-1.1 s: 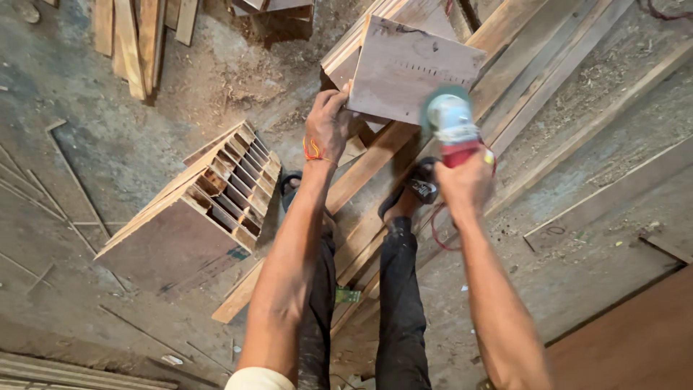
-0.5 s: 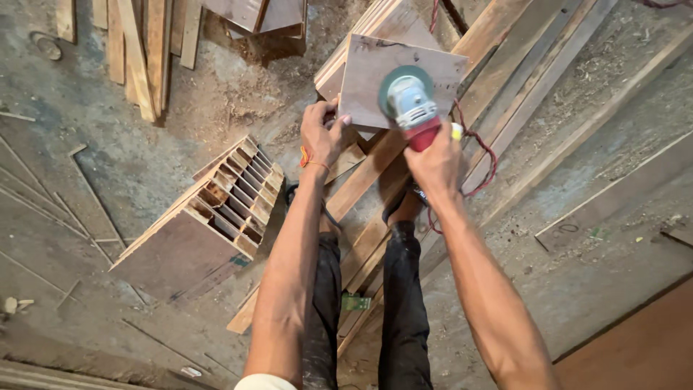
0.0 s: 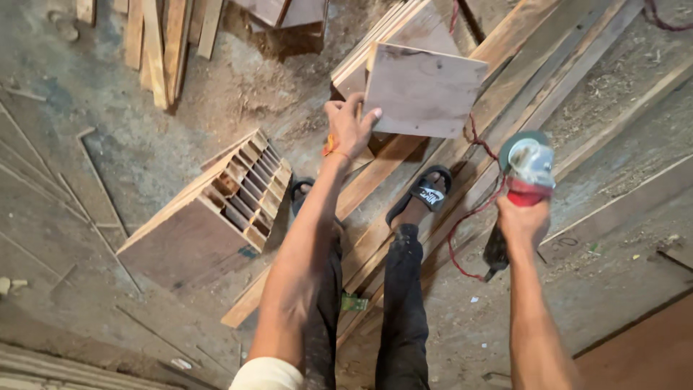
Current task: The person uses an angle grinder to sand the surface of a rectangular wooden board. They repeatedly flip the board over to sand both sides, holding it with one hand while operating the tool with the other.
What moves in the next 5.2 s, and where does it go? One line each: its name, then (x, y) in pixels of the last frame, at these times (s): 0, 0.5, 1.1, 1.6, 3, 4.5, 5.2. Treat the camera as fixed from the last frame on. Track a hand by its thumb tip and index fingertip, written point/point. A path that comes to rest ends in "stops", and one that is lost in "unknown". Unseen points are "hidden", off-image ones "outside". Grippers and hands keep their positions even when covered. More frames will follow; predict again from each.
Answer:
red and silver angle grinder: (528, 179) (474, 202) (459, 188) (467, 190) (529, 178) outside outside
rectangular plywood board: (423, 91) (336, 44) outside stops
left hand: (377, 114)/(366, 98) (286, 77)/(292, 93) (365, 174)/(366, 168) (345, 200)/(342, 197) (415, 190)/(412, 184) (349, 15)/(331, 5) (352, 14)/(333, 5)
right hand: (500, 197)/(525, 196) (448, 220)/(465, 212) (431, 210)/(455, 193) (437, 215)/(461, 203) (512, 210)/(535, 195) (344, 11)/outside outside

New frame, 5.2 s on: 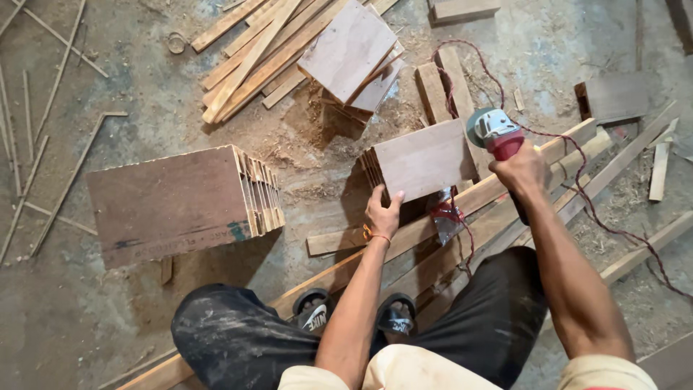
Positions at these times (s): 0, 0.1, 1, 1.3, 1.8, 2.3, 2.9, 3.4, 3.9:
red and silver angle grinder: (500, 134) (483, 135) (495, 130) (480, 139) (449, 151) (523, 180) (487, 186) (553, 247) hidden
left hand: (401, 193)/(384, 185) (401, 192)/(385, 184) (403, 195)/(385, 187) (402, 194)/(384, 186) (396, 197)/(378, 189) (396, 199)/(379, 190) (396, 200)/(378, 190) (215, 384)/(239, 342) (243, 289)/(241, 277)
right hand: (488, 166)/(514, 155) (478, 165)/(502, 148) (491, 164)/(515, 148) (475, 172)/(499, 149) (457, 178)/(473, 160) (512, 209)/(537, 196) (489, 217)/(510, 194) (534, 272)/(551, 271) unknown

